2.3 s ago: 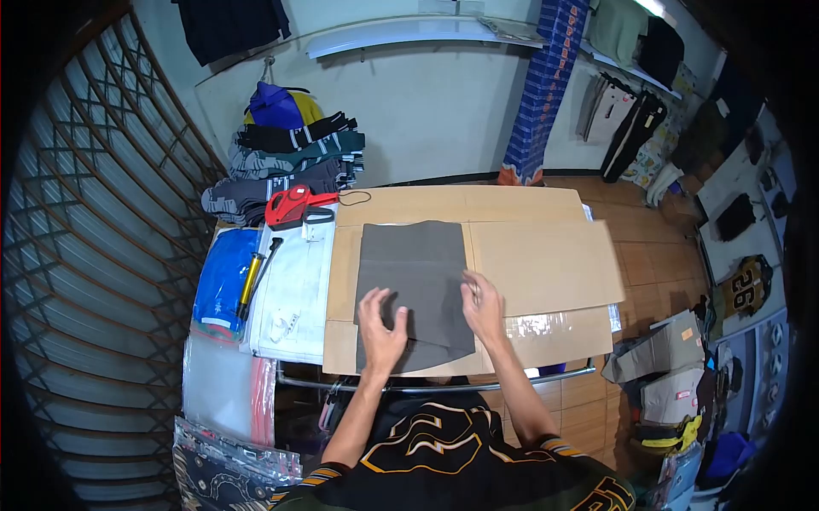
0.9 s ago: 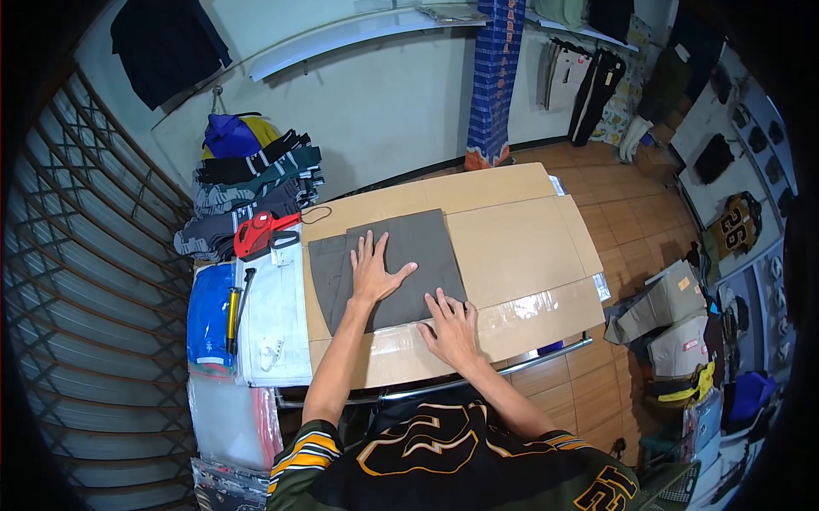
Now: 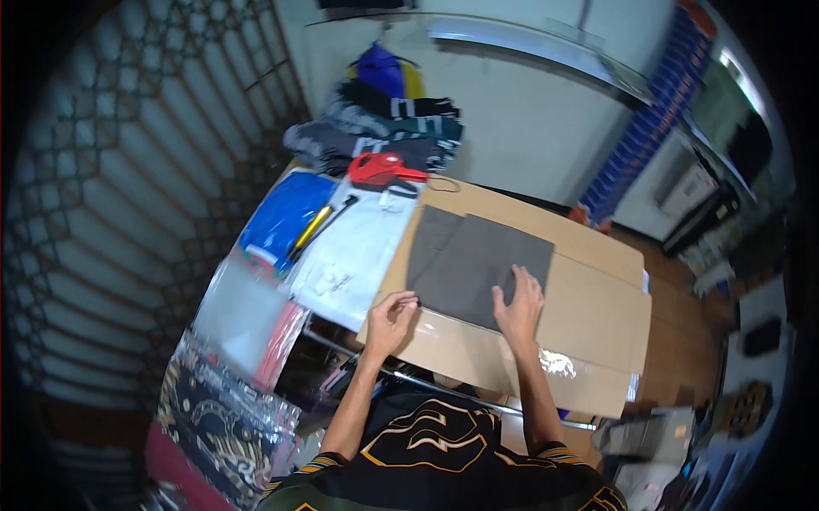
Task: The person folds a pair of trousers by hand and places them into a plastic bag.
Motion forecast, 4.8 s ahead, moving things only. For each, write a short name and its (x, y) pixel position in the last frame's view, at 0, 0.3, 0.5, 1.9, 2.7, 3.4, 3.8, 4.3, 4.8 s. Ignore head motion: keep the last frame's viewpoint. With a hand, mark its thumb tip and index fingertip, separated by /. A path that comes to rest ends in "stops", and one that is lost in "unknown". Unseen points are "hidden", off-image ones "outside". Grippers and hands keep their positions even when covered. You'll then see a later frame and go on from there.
clear plastic zip bag with red strip: (251, 319) (251, 319) (245, 317) (319, 292) (587, 312) (664, 321) (647, 332) (641, 332) (639, 332)
left hand: (414, 303)/(412, 293) (315, 317)/(310, 312) (287, 329)/(277, 321) (355, 288)/(350, 278) (619, 345)/(628, 333) (647, 300)/(649, 293) (652, 292)/(650, 287) (651, 288)/(650, 284) (641, 284)/(641, 281)
right hand: (497, 292)/(514, 268) (481, 255)/(504, 230) (481, 254)/(505, 232) (513, 278)/(526, 258) (645, 324)/(645, 318) (663, 369)/(663, 369) (643, 370)/(647, 370) (638, 373)/(640, 375) (632, 373)/(632, 377)

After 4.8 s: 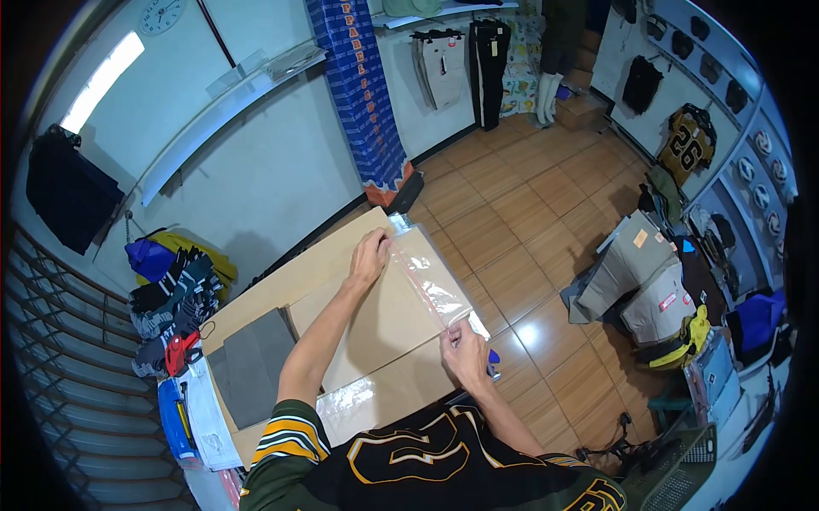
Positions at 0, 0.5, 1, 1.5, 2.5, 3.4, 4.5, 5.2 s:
dark grey folded trousers: (253, 367) (253, 367) (253, 367) (263, 367) (287, 351) (285, 353) (323, 336) (358, 321)
clear plastic zip bag with red strip: (430, 278) (411, 290) (382, 305) (375, 308) (378, 309) (375, 313) hidden (379, 315)
left hand: (387, 241)/(386, 237) (323, 284)/(323, 280) (286, 305)/(285, 295) (281, 344)/(269, 320) (320, 321)/(307, 299) (340, 387)/(322, 357) (315, 373)/(296, 355) (332, 383)/(314, 344)
right hand: (448, 330)/(455, 330) (374, 375)/(381, 375) (355, 380)/(363, 377) (328, 347)/(339, 333) (338, 348)/(337, 342) (350, 377)/(354, 373) unknown

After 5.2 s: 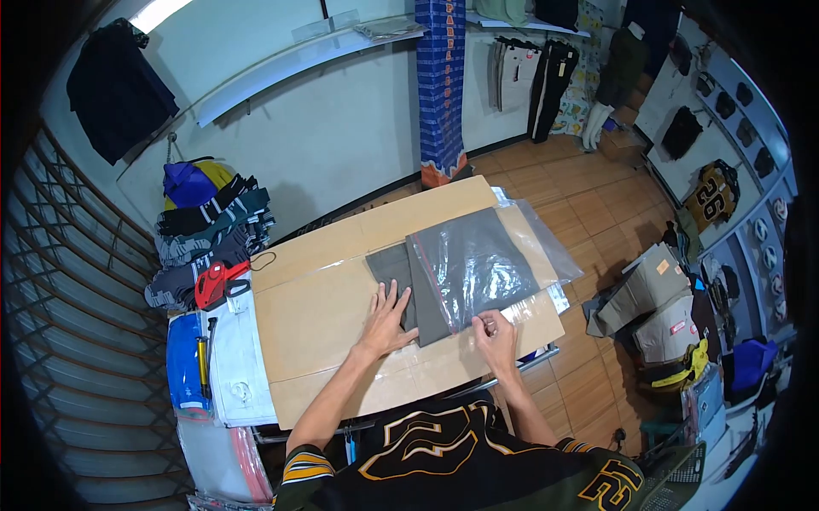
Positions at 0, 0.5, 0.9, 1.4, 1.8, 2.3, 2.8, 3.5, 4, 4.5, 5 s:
dark grey folded trousers: (457, 272) (505, 257) (503, 254) (501, 258) (520, 249) (618, 207) (526, 249) (482, 272) (469, 263) (464, 265) (467, 275)
clear plastic zip bag with red strip: (493, 264) (501, 260) (498, 257) (495, 261) (516, 251) (614, 208) (524, 256) (481, 278) (470, 269) (464, 273) (468, 282)
left hand: (416, 333)/(407, 288) (473, 310)/(467, 266) (449, 311)/(436, 284) (433, 313)/(426, 301) (435, 313)/(425, 302) (460, 301)/(448, 287) (445, 301)/(445, 295) (442, 340)/(437, 337) (431, 335)/(430, 336) (406, 342)/(410, 345) (404, 346)/(408, 350)
right hand: (476, 319)/(480, 319) (523, 311)/(525, 311) (567, 265)/(582, 255) (541, 243)/(539, 243) (560, 230)/(559, 225) (646, 197)/(645, 189) (562, 203)/(549, 193) (496, 317)/(501, 275) (496, 312)/(506, 278) (520, 321)/(524, 320) (528, 339)/(523, 344)

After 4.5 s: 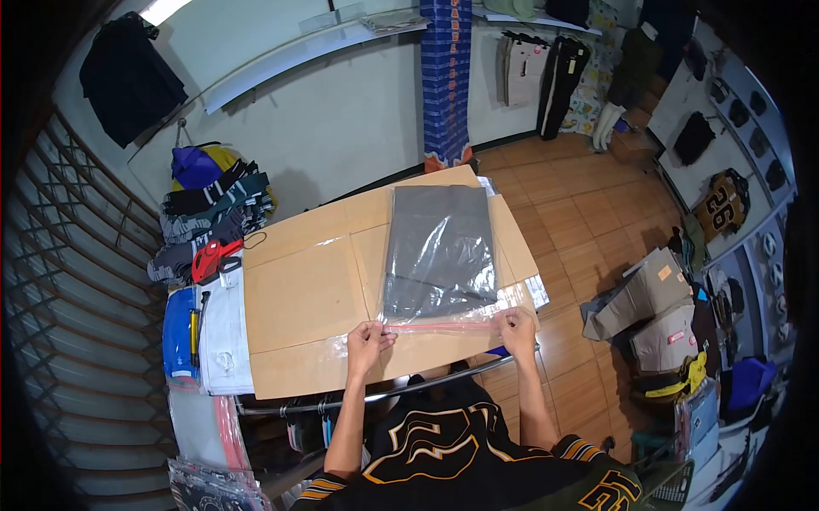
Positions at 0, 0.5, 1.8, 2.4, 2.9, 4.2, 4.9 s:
left hand: (378, 323)/(382, 327) (375, 327)/(380, 332) (374, 327)/(379, 332) (381, 328)/(385, 335) (384, 327)/(389, 333) (397, 326)/(403, 333) (402, 327)/(408, 333)
right hand: (496, 313)/(501, 312) (501, 331)/(497, 336) (494, 333)/(488, 338) (487, 334)/(482, 337) (483, 333)/(477, 337) (468, 331)/(462, 336) (462, 331)/(457, 335)

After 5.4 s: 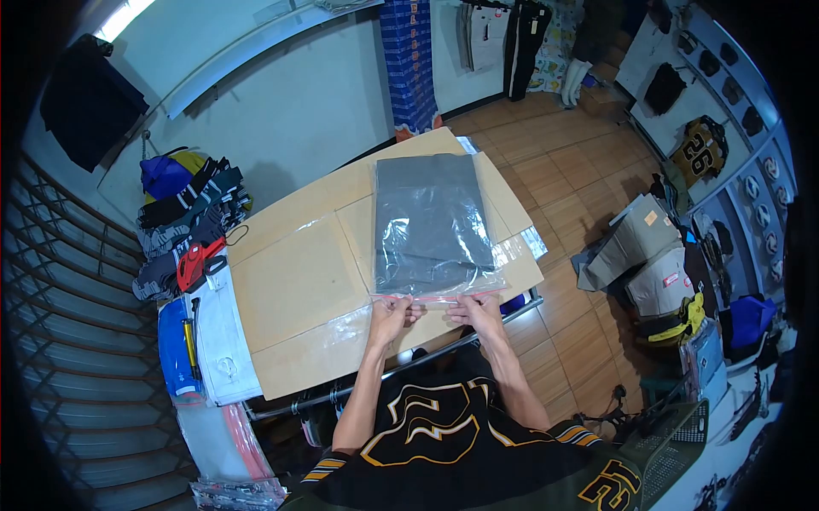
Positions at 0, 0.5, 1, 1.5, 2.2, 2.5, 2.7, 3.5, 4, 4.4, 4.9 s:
dark grey folded trousers: (433, 225) (433, 225) (433, 224) (433, 224) (476, 251) (567, 269) (613, 283) (622, 209) (567, 125) (508, 77) (448, 26)
clear plastic zip bag with red strip: (434, 231) (434, 231) (434, 230) (434, 231) (476, 259) (567, 277) (613, 289) (622, 213) (569, 128) (511, 79) (451, 27)
left hand: (408, 294)/(415, 302) (413, 294)/(420, 304) (417, 296)/(423, 307) (371, 279)/(366, 281) (427, 247)/(424, 256) (536, 253)/(531, 253) (597, 260)/(591, 256) (606, 183)/(602, 182) (544, 118)/(538, 120) (490, 75)/(486, 77) (426, 27)/(423, 28)
right hand: (459, 293)/(455, 297) (453, 293)/(450, 298) (447, 293)/(444, 298) (504, 263)/(502, 268) (521, 270)/(522, 247) (601, 289)/(601, 272) (636, 297)/(636, 290) (643, 220)/(639, 220) (587, 121)/(583, 119) (523, 71)/(518, 70) (461, 18)/(455, 18)

